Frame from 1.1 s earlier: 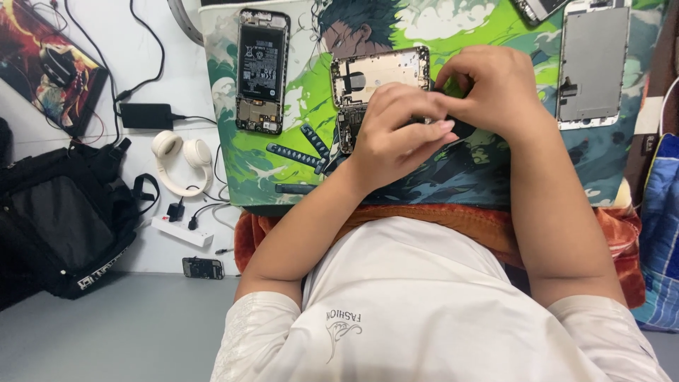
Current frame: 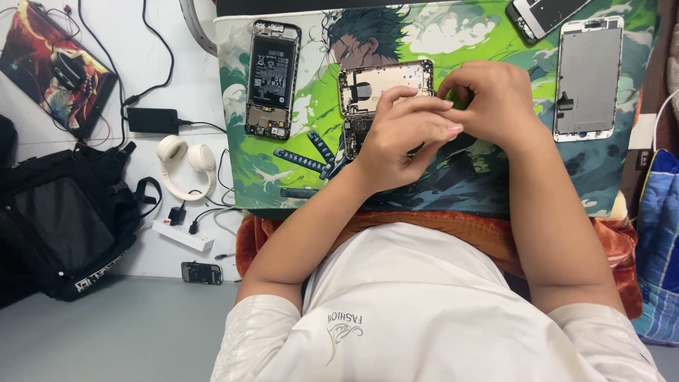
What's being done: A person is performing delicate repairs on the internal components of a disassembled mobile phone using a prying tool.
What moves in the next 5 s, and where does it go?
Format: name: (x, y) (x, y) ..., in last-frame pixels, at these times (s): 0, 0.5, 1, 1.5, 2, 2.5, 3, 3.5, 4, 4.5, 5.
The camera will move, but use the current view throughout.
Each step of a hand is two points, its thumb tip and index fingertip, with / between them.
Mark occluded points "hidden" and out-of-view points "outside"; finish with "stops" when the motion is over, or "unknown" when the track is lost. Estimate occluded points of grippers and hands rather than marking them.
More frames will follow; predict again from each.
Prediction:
gray precision screwdriver: hidden hidden (371, 59) (385, 60) (385, 63) (383, 64) (386, 66) (387, 66) (410, 101) (421, 112) (422, 114)
left hand: (446, 132)/(454, 138) (449, 139)/(460, 129) (387, 76)/(355, 39) (399, 79)/(377, 43) (402, 79)/(364, 43) (402, 79)/(362, 44) (406, 82)/(368, 50) (404, 82)/(367, 49) (422, 119)/(408, 84) (428, 128)/(425, 96) (428, 129)/(428, 99)
right hand: (439, 103)/(444, 102) (448, 104)/(443, 103) (429, 105)/(443, 102) (432, 96)/(443, 99) (426, 89)/(427, 91) (420, 89)/(424, 91) (420, 89)/(425, 92) (422, 93)/(426, 93) (436, 103)/(447, 98) stops

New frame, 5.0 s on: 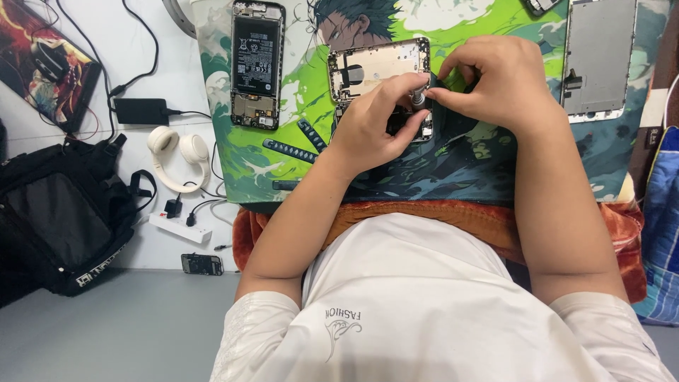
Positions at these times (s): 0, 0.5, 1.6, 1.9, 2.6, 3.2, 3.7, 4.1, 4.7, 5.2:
left hand: (425, 114)/(424, 81) (425, 115)/(424, 83) (425, 113)/(426, 82) (430, 115)/(434, 94) (446, 120)/(436, 126) (437, 116)/(440, 124) (438, 117)/(429, 126) (436, 117)/(430, 127) (434, 119)/(430, 125) (431, 117)/(424, 125)
right hand: (430, 89)/(446, 84) (432, 89)/(446, 84) (430, 89)/(446, 84) (438, 85)/(444, 81) (430, 84)/(444, 84) (432, 84)/(445, 83) (436, 82)/(446, 78) (554, 119)/(568, 116) (497, 194)/(502, 192) (509, 153)/(510, 160)

